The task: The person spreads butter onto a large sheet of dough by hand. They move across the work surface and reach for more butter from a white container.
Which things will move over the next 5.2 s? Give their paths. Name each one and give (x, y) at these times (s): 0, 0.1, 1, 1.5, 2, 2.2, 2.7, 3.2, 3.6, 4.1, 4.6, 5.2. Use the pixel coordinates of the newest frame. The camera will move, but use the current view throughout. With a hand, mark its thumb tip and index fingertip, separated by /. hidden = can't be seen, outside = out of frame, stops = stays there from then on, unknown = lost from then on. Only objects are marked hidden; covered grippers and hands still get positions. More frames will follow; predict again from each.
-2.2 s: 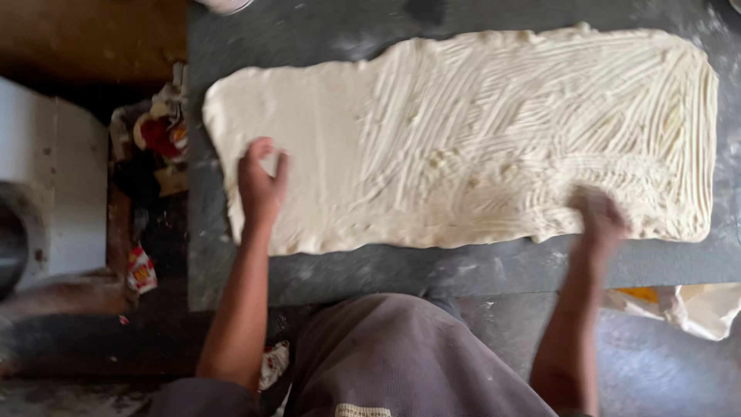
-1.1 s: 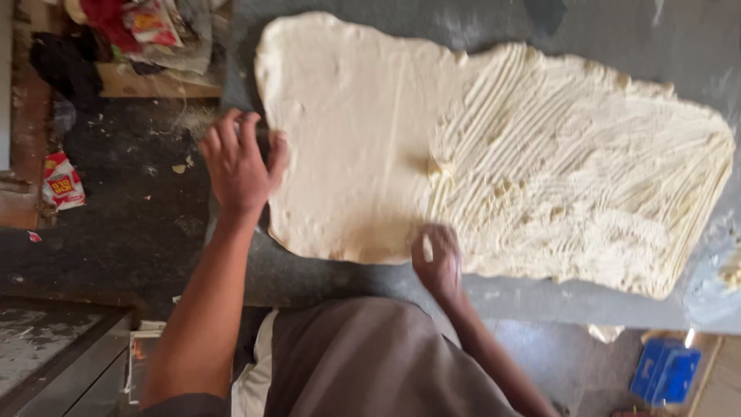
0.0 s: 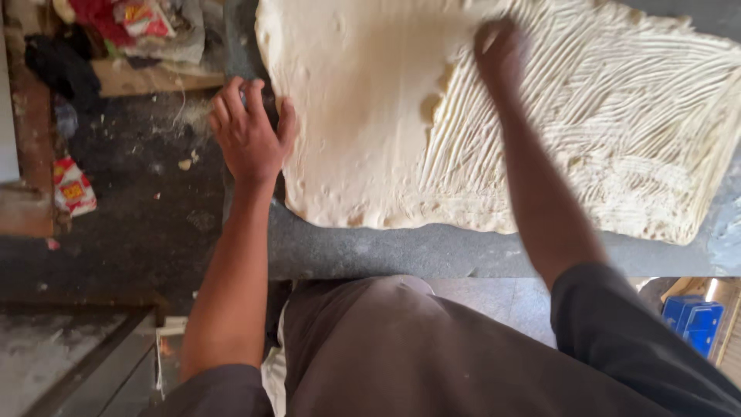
lump of pale yellow butter: (428, 140) (424, 145) (392, 192) hidden hidden hidden hidden hidden hidden hidden hidden hidden
left hand: (285, 99)/(256, 83) (283, 98)/(254, 83) (284, 96)/(256, 77) (293, 101)/(264, 82) (318, 86)/(295, 71) (319, 79)/(296, 66) (309, 78)/(286, 63) (290, 84)/(269, 70) (282, 84)/(261, 69) (285, 74)/(261, 61) (283, 63)/(260, 50) (264, 77)/(238, 68)
right hand: (485, 28)/(489, 27) (436, 115)/(436, 112) (400, 221)/(400, 213) (472, 45)/(485, 40) (459, 193)/(463, 187) (551, 195)/(563, 185) (426, 209)/(428, 199) (500, 186)/(495, 181) (504, 172)/(496, 178) (602, 157)/(599, 161) (558, 175)/(551, 161) (517, 192)/(509, 190)

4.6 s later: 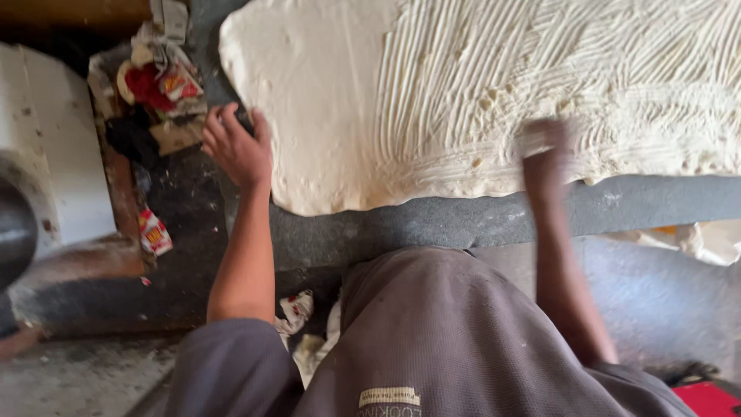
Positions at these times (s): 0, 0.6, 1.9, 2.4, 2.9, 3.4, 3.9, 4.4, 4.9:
left hand: (253, 110)/(232, 106) (240, 127)/(218, 126) (243, 123)/(225, 117) (250, 126)/(236, 121) (241, 136)/(227, 132) (239, 145)/(222, 140) (238, 137)/(221, 136) stops
right hand: (548, 131)/(539, 118) (516, 160)/(509, 160) (419, 162)/(414, 158) (541, 3)/(544, 4) (414, 67)/(417, 53) (374, 130)/(371, 131) outside (400, 60)/(403, 49) (377, 103)/(374, 94)

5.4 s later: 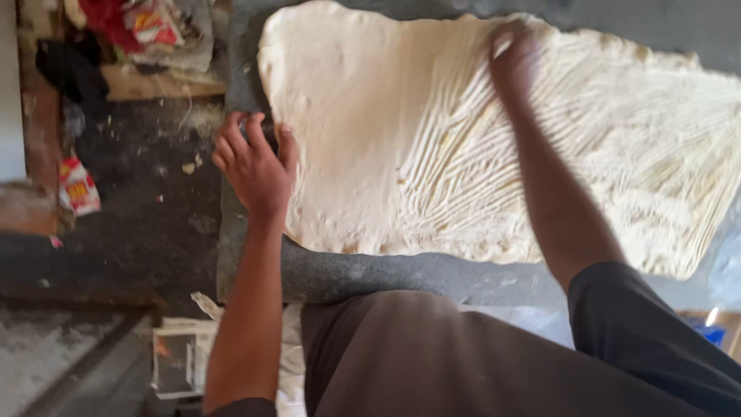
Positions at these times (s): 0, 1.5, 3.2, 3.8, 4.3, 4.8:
left hand: (282, 124)/(259, 114) (313, 76)/(289, 68) (321, 78)/(301, 72) (320, 73)/(297, 66) (310, 65)/(284, 59) (304, 66)/(284, 57)
right hand: (503, 38)/(510, 33) (556, 229)/(554, 233) (504, 153)/(509, 150) (470, 134)/(473, 118) (475, 190)/(477, 175) (517, 191)/(510, 209)

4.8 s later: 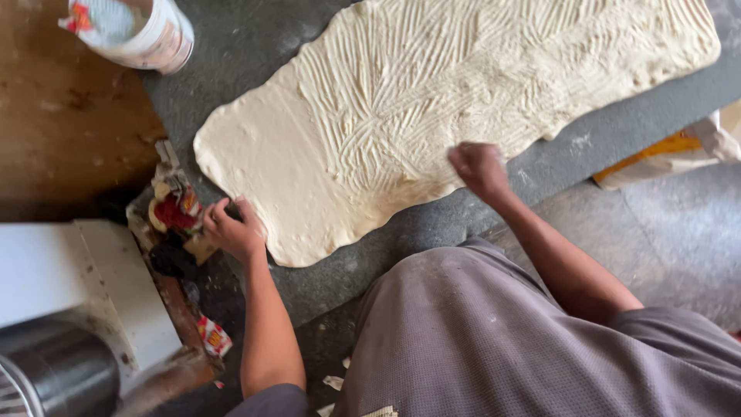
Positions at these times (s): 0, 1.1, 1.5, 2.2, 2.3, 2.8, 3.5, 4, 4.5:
left hand: (238, 200)/(227, 203) (254, 220)/(242, 221) (248, 225)/(234, 225) (255, 227)/(236, 227) (256, 227)/(238, 227) (242, 252)/(233, 240) outside/(52, 413) outside outside
right hand: (454, 153)/(461, 170) (319, 114)/(319, 96) (300, 168)/(282, 135) (348, 134)/(335, 140) (358, 135)/(353, 137) (354, 175)/(367, 140) (252, 248)/(251, 217) (260, 242)/(262, 219) (239, 260)/(233, 238)

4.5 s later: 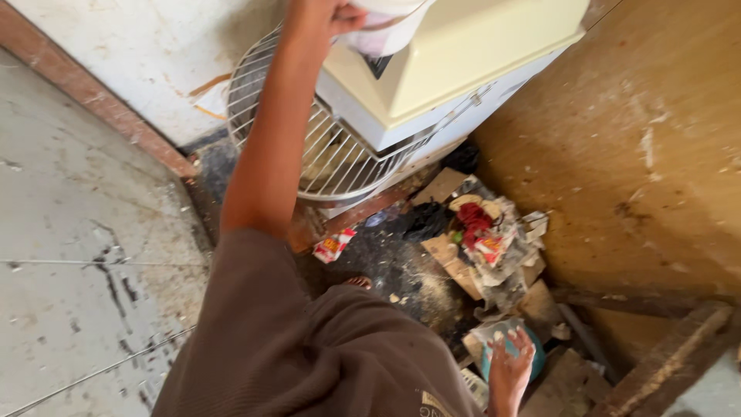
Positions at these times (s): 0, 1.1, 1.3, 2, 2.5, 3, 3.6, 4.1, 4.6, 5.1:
small white plastic tub: (386, 22) (261, 139) (268, 152) (249, 123) (246, 93) (244, 135) (235, 103) (294, 26) hidden hidden
left hand: outside (251, 117)/(243, 127) (266, 133)/(245, 141) (259, 112)/(232, 118) (263, 88)/(233, 90) (256, 118)/(226, 124) (202, 88)/(197, 109) (293, 49)/(288, 51) (264, 112)/(248, 98) (424, 318)/(417, 299)
right hand: (501, 338)/(520, 327) (492, 284)/(508, 264) (485, 289)/(499, 269) (469, 276)/(488, 251) (456, 260)/(475, 234) (458, 278)/(475, 252) (469, 304)/(484, 280) (447, 358)/(463, 336) (446, 368)/(459, 351) outside/(495, 406)

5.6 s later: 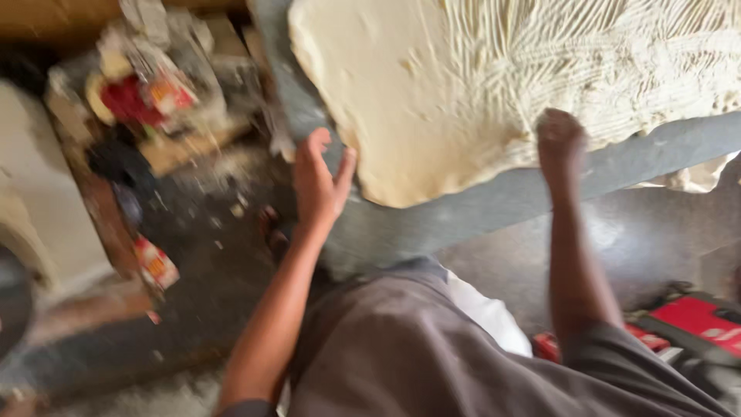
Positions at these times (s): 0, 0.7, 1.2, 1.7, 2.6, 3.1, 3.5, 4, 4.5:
lump of pale yellow butter: hidden hidden hidden hidden hidden outside (708, 127) (605, 83) (484, 31)
left hand: (351, 152)/(326, 133) (348, 120)/(322, 110) (348, 123)/(318, 117) (400, 100)/(387, 90) (609, 54)/(602, 31) (541, 65)/(538, 48) (347, 84)/(333, 81) (323, 95)/(299, 103) (340, 100)/(312, 109)
right hand: (544, 124)/(544, 119) (585, 99)/(577, 96) (506, 125)/(504, 115) (585, 149)/(588, 129) outside outside outside/(722, 108) outside (506, 11)/outside

